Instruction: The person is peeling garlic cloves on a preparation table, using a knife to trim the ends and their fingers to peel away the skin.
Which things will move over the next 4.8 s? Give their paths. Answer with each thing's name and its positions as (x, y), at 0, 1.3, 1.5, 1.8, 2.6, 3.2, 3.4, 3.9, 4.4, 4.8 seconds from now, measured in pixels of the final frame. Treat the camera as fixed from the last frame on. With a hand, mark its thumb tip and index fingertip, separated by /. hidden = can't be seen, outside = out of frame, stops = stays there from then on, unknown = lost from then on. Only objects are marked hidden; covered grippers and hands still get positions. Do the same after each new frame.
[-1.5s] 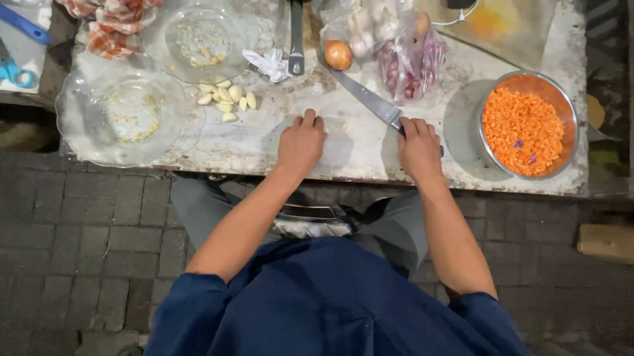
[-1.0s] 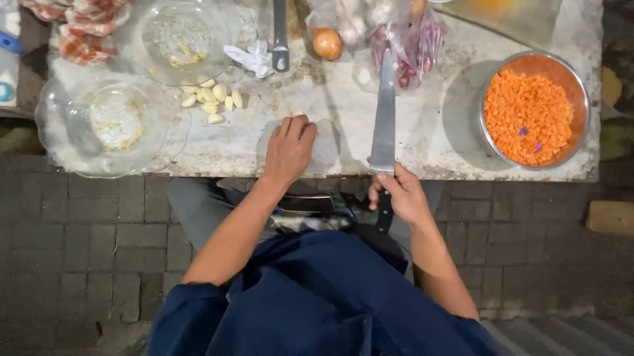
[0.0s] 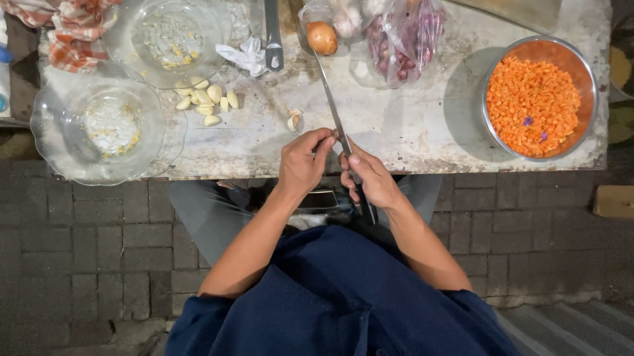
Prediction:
large kitchen knife with black handle: (343, 138) (348, 141) (348, 138) (347, 137) (330, 145) (327, 149) (326, 146) (331, 147) (326, 142) (322, 147)
small slim garlic clove: (334, 133) (336, 129) (336, 125) (325, 127) (319, 128) (314, 129) (311, 128) (313, 131) stops
left hand: (332, 137)/(333, 135) (328, 130)/(333, 124) (332, 130)/(332, 122) (314, 123)/(316, 118) (316, 130)/(315, 122) (313, 134)/(309, 125) (309, 132)/(305, 122) (307, 130)/(306, 122) (310, 133)/(302, 122) (311, 139)/(307, 130)
right hand: (353, 156)/(340, 136) (355, 146)/(336, 152) (355, 143)/(337, 154) (353, 141)/(338, 155) (339, 161)/(329, 136) (333, 161)/(323, 140) (333, 157)/(319, 138) (344, 149)/(324, 169) (334, 160)/(319, 136) (333, 166)/(322, 137)

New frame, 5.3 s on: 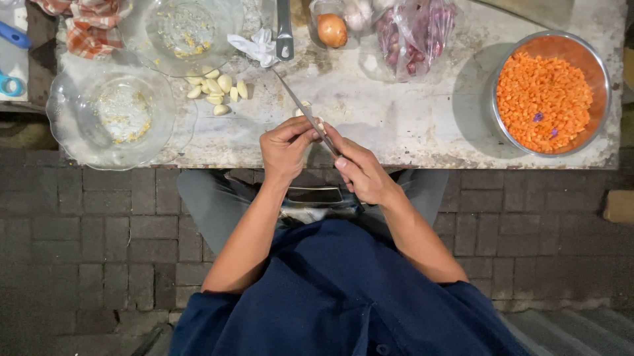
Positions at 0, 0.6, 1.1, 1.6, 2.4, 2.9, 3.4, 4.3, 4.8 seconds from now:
large kitchen knife with black handle: (323, 136) (331, 134) (332, 133) (326, 136) (329, 129) (347, 130) (330, 134) (306, 162) (272, 185)
small slim garlic clove: (319, 124) (317, 125) (314, 122) (312, 120) (313, 126) (291, 106) (280, 99) (281, 103) (282, 106)
left hand: (322, 130)/(316, 121) (317, 128)/(313, 121) (319, 127)/(312, 115) (311, 122)/(306, 115) (308, 124)/(307, 114) (290, 106)/(288, 97) (278, 101)/(280, 97) (243, 138)/(240, 124) (204, 160)/(186, 148)
right hand: (338, 156)/(324, 126) (343, 147)/(325, 127) (346, 144)/(318, 133) (336, 152)/(322, 126) (341, 146)/(321, 126) (354, 134)/(338, 125) (340, 140)/(322, 133) (317, 172)/(298, 170) (279, 195)/(266, 180)

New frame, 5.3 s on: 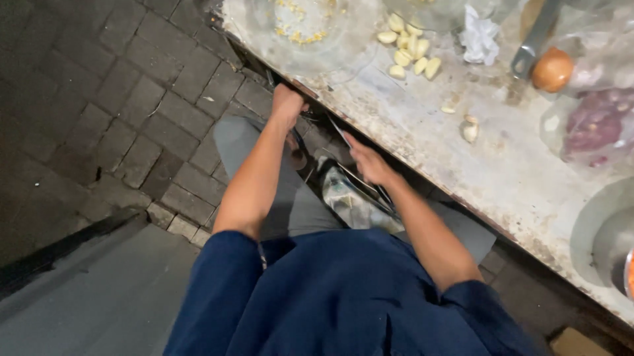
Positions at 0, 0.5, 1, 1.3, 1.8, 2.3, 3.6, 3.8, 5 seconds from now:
large kitchen knife with black handle: (361, 158) (343, 145) (344, 155) (347, 154) (352, 158) (403, 208) (483, 188) (482, 189) (491, 181)
plump garlic clove: (470, 131) (470, 131) (470, 131) (470, 131) (470, 131) (470, 131) (490, 177) (494, 175) (479, 156)
left hand: (303, 96)/(304, 86) (302, 116)/(302, 110) (297, 108)/(300, 107) (298, 113)/(299, 112) (324, 125)/(329, 112) (455, 116)/(467, 110) (489, 182)/(500, 172) (494, 184)/(502, 178) (479, 161)/(479, 145)
right hand: (356, 150)/(344, 136) (324, 117)/(322, 124) (334, 136)/(327, 133) (327, 125)/(326, 133) (326, 118)/(334, 122) (417, 230)/(409, 212) (488, 204)/(478, 172) (488, 204)/(481, 173) (501, 188)/(472, 174)

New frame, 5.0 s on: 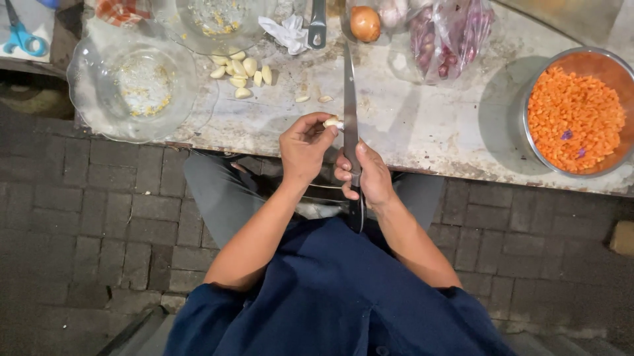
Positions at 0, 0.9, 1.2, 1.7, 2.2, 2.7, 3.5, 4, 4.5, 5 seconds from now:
large kitchen knife with black handle: (352, 138) (356, 136) (337, 138) (341, 139) (338, 138) (339, 138) (337, 135) (344, 136) (330, 137) (334, 136)
plump garlic clove: (333, 124) (318, 122) (325, 126) (324, 127) (324, 127) (322, 124) (323, 129) (323, 121) stops
left hand: (335, 127)/(327, 115) (312, 125)/(312, 115) (325, 130)/(321, 119) (323, 130)/(320, 120) (320, 129)/(321, 120) (325, 129)/(321, 114) (327, 134)/(318, 119) (318, 124)/(318, 113) (325, 130)/(315, 115) (324, 132)/(314, 119)
right hand: (360, 140)/(336, 141) (360, 144)/(353, 120) (344, 150)/(340, 130) (349, 147)/(338, 130) (348, 149)/(339, 130) (346, 149)/(335, 127) (344, 147)/(333, 130) (356, 130)/(333, 154) (338, 153)/(335, 126) (344, 145)/(335, 126)

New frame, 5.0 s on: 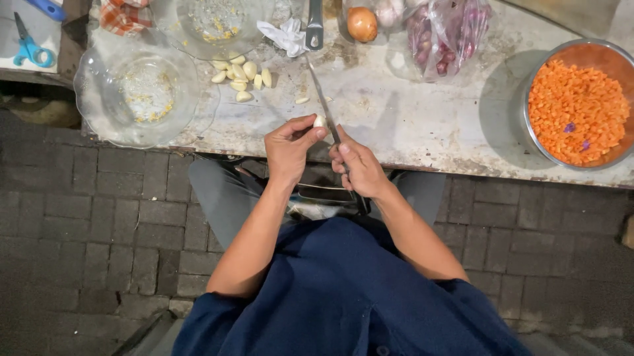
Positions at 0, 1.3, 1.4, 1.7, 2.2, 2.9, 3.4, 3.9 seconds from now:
large kitchen knife with black handle: (335, 134) (330, 134) (330, 135) (325, 139) (326, 135) (325, 136) (322, 141) (327, 137)
left hand: (325, 131)/(314, 119) (310, 126)/(306, 118) (310, 125)/(307, 118) (311, 126)/(305, 119) (305, 122)/(301, 116) (308, 126)/(307, 116) stops
right hand: (345, 144)/(336, 125) (340, 141)/(323, 153) (338, 144)/(322, 134) (332, 150)/(324, 124) (334, 140)/(318, 125) (333, 150)/(325, 122) (331, 149)/(318, 121) (335, 148)/(323, 126)

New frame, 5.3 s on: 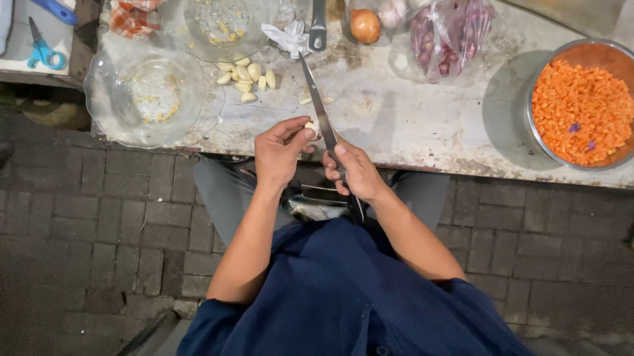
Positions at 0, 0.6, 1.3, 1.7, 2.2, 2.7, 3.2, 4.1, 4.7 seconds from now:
large kitchen knife with black handle: (329, 136) (323, 140) (325, 137) (326, 137) (321, 141) (325, 136) (322, 140) (316, 139) (322, 136)
plump garlic clove: (311, 130) (308, 128) (306, 128) (308, 128) (306, 126) stops
left hand: (311, 130)/(307, 119) (306, 127)/(301, 122) (303, 125)/(297, 120) (306, 129)/(300, 120) (307, 128)/(297, 122) (303, 128)/(299, 120) (303, 128)/(298, 117) (301, 125)/(292, 120) (299, 125)/(296, 118)
right hand: (338, 144)/(323, 126) (333, 152)/(325, 129) (334, 145)/(323, 125) (334, 148)/(322, 126) (327, 150)/(317, 128) (334, 142)/(317, 128) (331, 149)/(320, 129) (324, 150)/(316, 133) (331, 142)/(315, 126)

